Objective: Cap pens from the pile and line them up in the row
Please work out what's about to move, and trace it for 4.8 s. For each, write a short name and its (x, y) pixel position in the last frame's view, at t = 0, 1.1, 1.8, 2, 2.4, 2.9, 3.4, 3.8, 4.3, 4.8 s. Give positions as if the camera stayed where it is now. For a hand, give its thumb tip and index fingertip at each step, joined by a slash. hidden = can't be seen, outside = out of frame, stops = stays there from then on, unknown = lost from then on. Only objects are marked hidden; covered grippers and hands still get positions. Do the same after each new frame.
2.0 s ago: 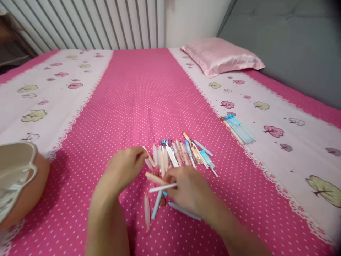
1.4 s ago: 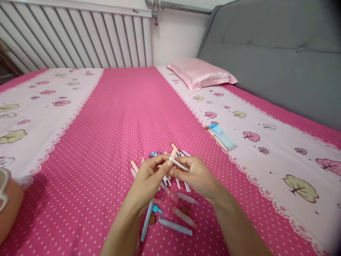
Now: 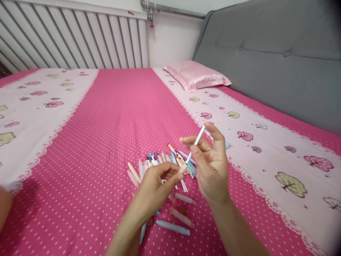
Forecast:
pale pink pen barrel: (182, 171) (163, 159) (173, 163) (177, 165) (177, 166) (176, 167) (176, 166) (178, 168) stops
white pen refill: (196, 144) (165, 148) (176, 153) (182, 156) (182, 158) hidden hidden hidden hidden hidden
peach pen top section: hidden (179, 161) (192, 144) (197, 140) (190, 144) (185, 149) (184, 149) (186, 150) (186, 149) (188, 151)
left hand: (187, 174)/(185, 176) (170, 159)/(167, 157) (178, 166)/(178, 163) (181, 168)/(182, 168) (182, 169)/(184, 169) (180, 169)/(183, 168) (178, 168)/(183, 166) (180, 170)/(185, 172) (181, 169)/(183, 168) (179, 171)/(185, 175)
right hand: (195, 146)/(206, 125) (183, 165)/(180, 159) (191, 146)/(193, 133) (197, 143)/(198, 130) (190, 148)/(193, 133) (185, 153)/(186, 136) (181, 157)/(182, 138) (183, 158)/(180, 139) (180, 159)/(181, 142) (185, 160)/(179, 141)

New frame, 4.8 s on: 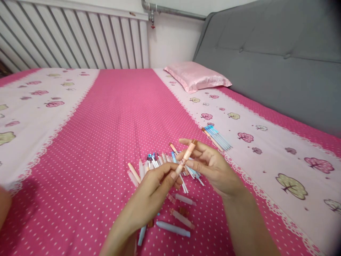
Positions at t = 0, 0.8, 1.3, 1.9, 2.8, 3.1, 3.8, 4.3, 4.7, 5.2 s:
pale pink pen barrel: (178, 170) (179, 172) (177, 171) (178, 174) (178, 172) (177, 173) (176, 173) (160, 166) (149, 160) (146, 161)
peach pen top section: (189, 152) (189, 152) (185, 150) (187, 153) (185, 152) (184, 153) (185, 154) (180, 154) (150, 138) (148, 137)
small brown pen cap: (183, 211) (183, 211) (183, 211) (183, 211) (183, 211) (183, 211) (183, 211) (183, 211) (183, 211) (183, 193)
left hand: (180, 172)/(186, 176) (184, 175)/(188, 177) (180, 173)/(185, 176) (183, 176)/(186, 179) (182, 175)/(185, 176) (182, 175)/(185, 176) (181, 174)/(178, 178) (177, 172)/(169, 173) (155, 159)/(147, 154) (151, 158)/(144, 154)
right hand: (186, 161)/(180, 142) (181, 165)/(180, 145) (185, 161)/(179, 140) (177, 167)/(178, 145) (179, 166)/(177, 145) (177, 169)/(177, 145) (178, 166)/(177, 150) (174, 165)/(174, 152) (178, 171)/(175, 160) (181, 208)/(182, 215)

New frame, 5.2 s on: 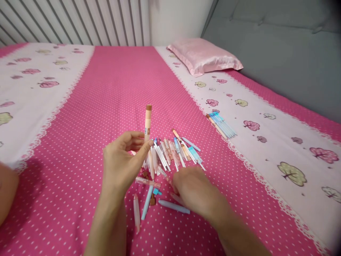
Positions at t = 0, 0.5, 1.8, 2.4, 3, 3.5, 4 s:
pale pink pen barrel: (147, 144) (158, 145) (172, 151) (165, 144) (156, 145) (190, 121) (216, 128)
peach pen top section: (148, 119) (166, 127) (187, 140) (169, 127) (143, 116) (184, 98) (211, 117)
small brown pen cap: (186, 176) (186, 162) (209, 128) (173, 111) (134, 99) (181, 82) (209, 108)
left hand: (152, 141)/(145, 137) (163, 146)/(159, 143) (173, 154)/(173, 151) (169, 147)/(164, 142) (160, 138)/(150, 135) stops
right hand: (181, 189)/(181, 195) (187, 166)/(180, 164) (206, 132)/(209, 125) (185, 141)/(188, 120) (156, 158)/(160, 152) (183, 136)/(183, 133) (219, 135)/(218, 134)

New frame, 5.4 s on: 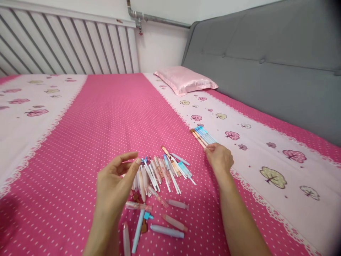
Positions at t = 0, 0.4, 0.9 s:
right hand: (207, 149)/(207, 148) (185, 177)/(187, 168) (188, 172)/(185, 165)

